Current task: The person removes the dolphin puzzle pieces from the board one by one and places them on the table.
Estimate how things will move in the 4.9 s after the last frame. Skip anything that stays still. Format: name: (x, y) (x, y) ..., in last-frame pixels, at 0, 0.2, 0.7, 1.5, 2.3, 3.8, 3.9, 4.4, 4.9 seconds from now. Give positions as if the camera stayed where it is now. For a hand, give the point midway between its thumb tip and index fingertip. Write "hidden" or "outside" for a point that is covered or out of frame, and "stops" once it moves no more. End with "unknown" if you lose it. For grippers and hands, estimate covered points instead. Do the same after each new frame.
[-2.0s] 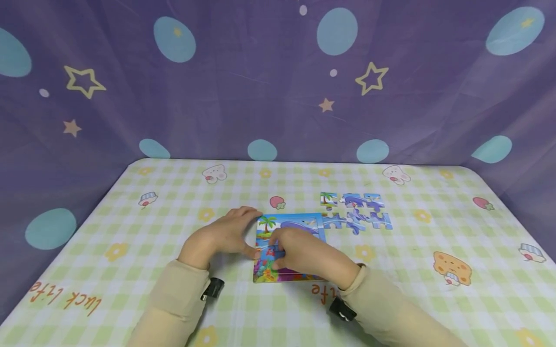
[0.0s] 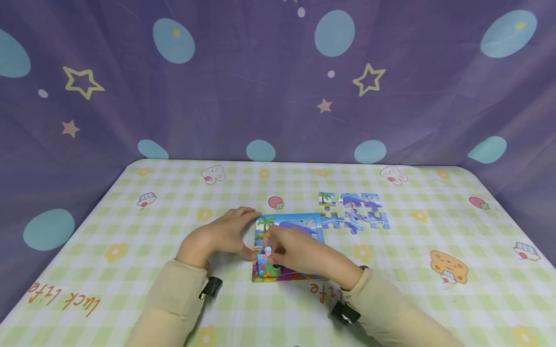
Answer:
puzzle piece with red fish and green coral: (268, 259) (273, 259) (290, 259) (317, 244) (335, 235) (335, 242) (335, 243) hidden hidden
right hand: (260, 255) (265, 256) (284, 251) (315, 234) (330, 224) (322, 227) (320, 228) (303, 241) (288, 253)

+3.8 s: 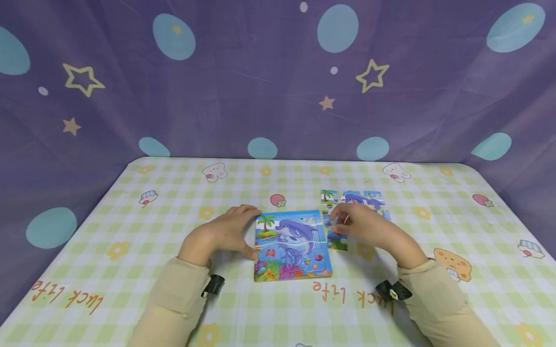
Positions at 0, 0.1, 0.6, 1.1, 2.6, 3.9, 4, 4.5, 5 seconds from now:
puzzle piece with dolphin tail and pink coral: (291, 264) (291, 264) (291, 264) (291, 264) (283, 262) (294, 261) (297, 259) (314, 250) (332, 238)
right hand: (325, 225) (322, 226) (306, 239) (291, 251) (272, 264) (290, 258) (293, 257) (311, 244) (329, 234)

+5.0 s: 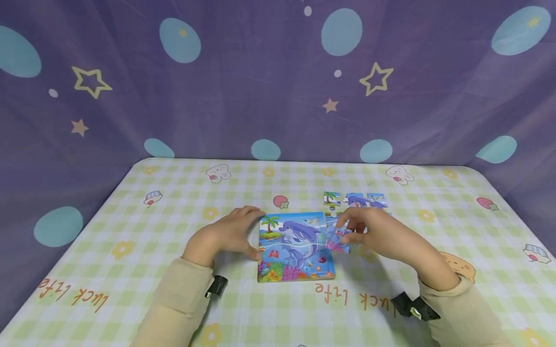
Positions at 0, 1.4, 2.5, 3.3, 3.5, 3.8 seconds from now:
puzzle piece with dolphin tail and pink coral: (334, 240) (364, 225) (366, 244) stops
right hand: (332, 236) (360, 223) (361, 240) (360, 237) stops

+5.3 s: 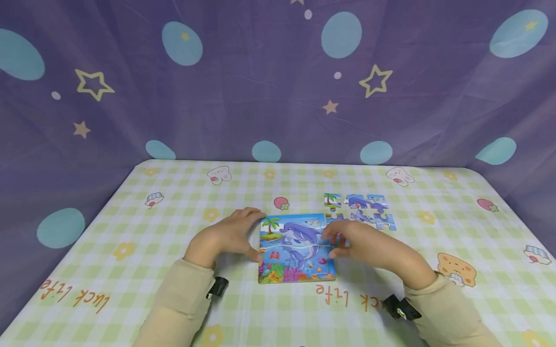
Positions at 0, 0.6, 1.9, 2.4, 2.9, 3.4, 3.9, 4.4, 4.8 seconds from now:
puzzle piece with small fish and shells: (321, 265) (321, 265) (318, 262) (321, 254) (336, 241) (351, 235) (363, 230) (373, 234) (387, 239)
right hand: (320, 249) (311, 256) (313, 252) (316, 246) (333, 233) (351, 227) (361, 223) (371, 224) (377, 228)

